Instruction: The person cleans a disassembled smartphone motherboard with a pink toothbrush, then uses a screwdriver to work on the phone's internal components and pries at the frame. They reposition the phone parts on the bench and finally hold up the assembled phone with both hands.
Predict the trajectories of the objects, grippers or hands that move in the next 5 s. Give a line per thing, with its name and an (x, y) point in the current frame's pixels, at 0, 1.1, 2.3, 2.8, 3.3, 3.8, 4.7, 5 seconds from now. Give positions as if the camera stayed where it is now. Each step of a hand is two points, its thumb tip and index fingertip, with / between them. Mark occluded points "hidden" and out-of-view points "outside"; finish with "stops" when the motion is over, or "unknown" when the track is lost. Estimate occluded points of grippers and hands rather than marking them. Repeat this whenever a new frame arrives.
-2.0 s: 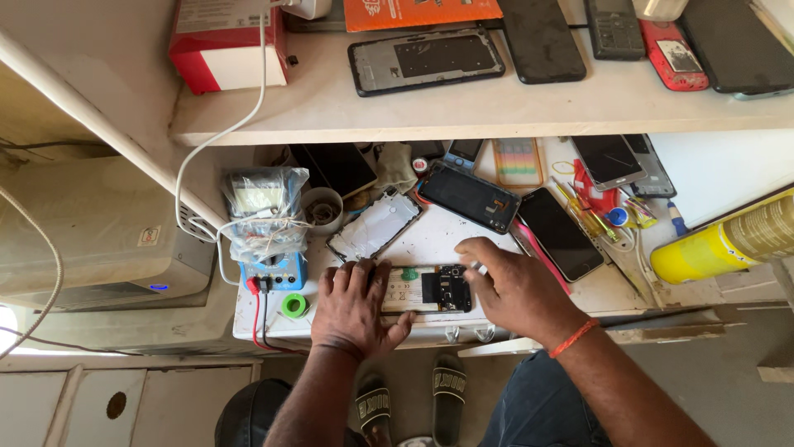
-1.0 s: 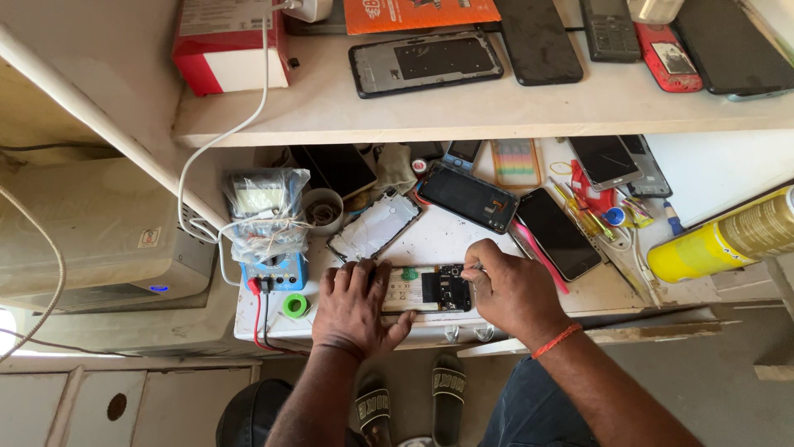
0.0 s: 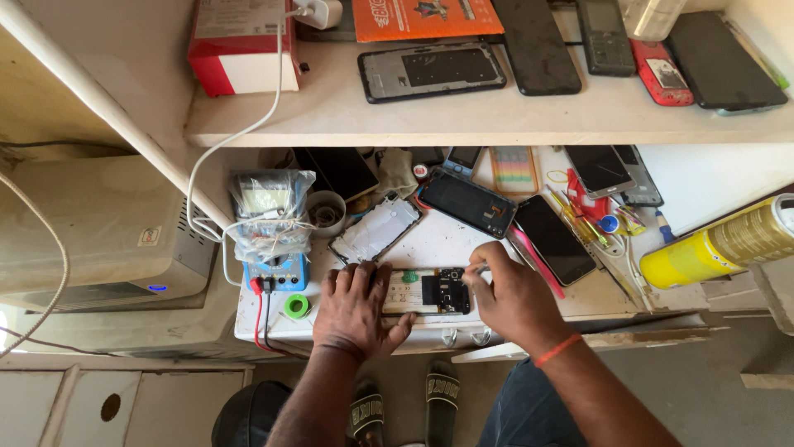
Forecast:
smartphone body with exposed motherboard: (418, 291) (420, 289) (416, 290) (423, 289) (434, 291) (433, 300) stops
dark blue phone back cover: (466, 202) (466, 202) (466, 202) (468, 205) (465, 206) (431, 274) stops
small silver screwdriver: (478, 269) (507, 247) hidden (494, 263) stops
left hand: (409, 318)/(382, 259) (412, 317)/(382, 260) (410, 317)/(383, 265) (410, 315)/(390, 262) (402, 312)/(392, 260) (398, 296)/(382, 251) stops
right hand: (467, 278)/(477, 259) (498, 267)/(508, 226) (470, 297)/(464, 274) (519, 212)/(523, 197) (510, 211)/(508, 199) (483, 288)/(480, 274) (483, 323)/(466, 302) (485, 319)/(471, 302)

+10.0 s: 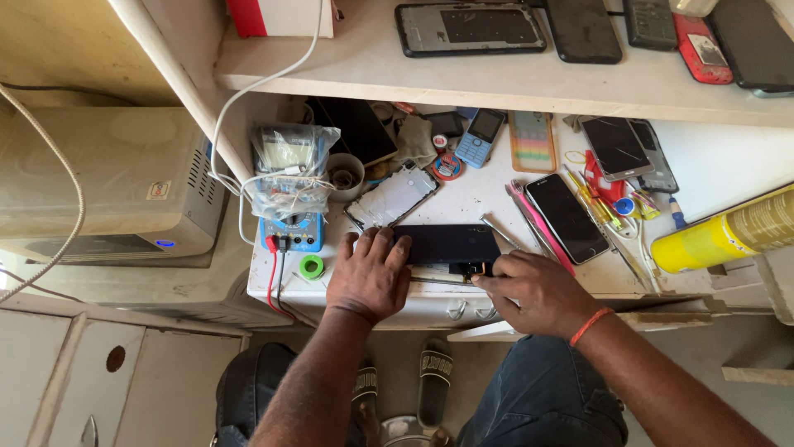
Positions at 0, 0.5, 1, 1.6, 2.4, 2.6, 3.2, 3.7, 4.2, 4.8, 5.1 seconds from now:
smartphone body with exposed motherboard: (440, 272) (438, 271) (436, 274) (434, 262) (431, 263) (431, 263) (431, 268) (437, 256) (442, 246) (442, 247) (440, 230)
dark blue phone back cover: (445, 243) (443, 244) (443, 249) (436, 256) (433, 257) (433, 257) (432, 263) (438, 249) hidden hidden hidden
left hand: (405, 270)/(404, 235) (402, 270)/(401, 234) (402, 269)/(401, 235) (400, 288)/(396, 249) (411, 269)/(405, 242) (405, 285)/(402, 239) (399, 298)/(400, 246) (401, 268)/(399, 248) (412, 246)/(406, 230) (412, 247)/(404, 244) (405, 235)/(397, 251)
right hand: (493, 291)/(478, 285) (478, 298)/(486, 297) (485, 281)/(489, 239) (475, 290)/(473, 245) (473, 295)/(462, 241) (472, 294)/(461, 240) (466, 295)/(466, 253) (498, 267)/(483, 248) (493, 252)/(487, 237) (478, 244)/(480, 229) (481, 235)/(480, 225)

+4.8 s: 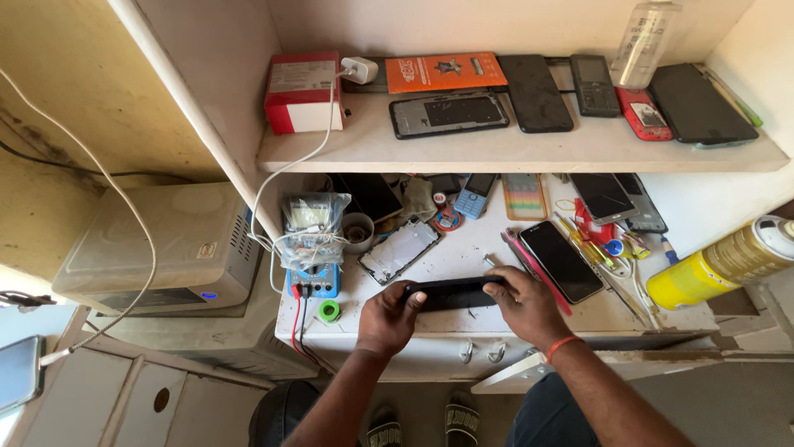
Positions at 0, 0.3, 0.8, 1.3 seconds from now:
smartphone body with exposed motherboard: (454, 294) (452, 279) (458, 274) (456, 271)
right hand: (488, 290)/(490, 276) (493, 282)/(492, 273) (479, 280)/(482, 287) (467, 278)/(466, 277)

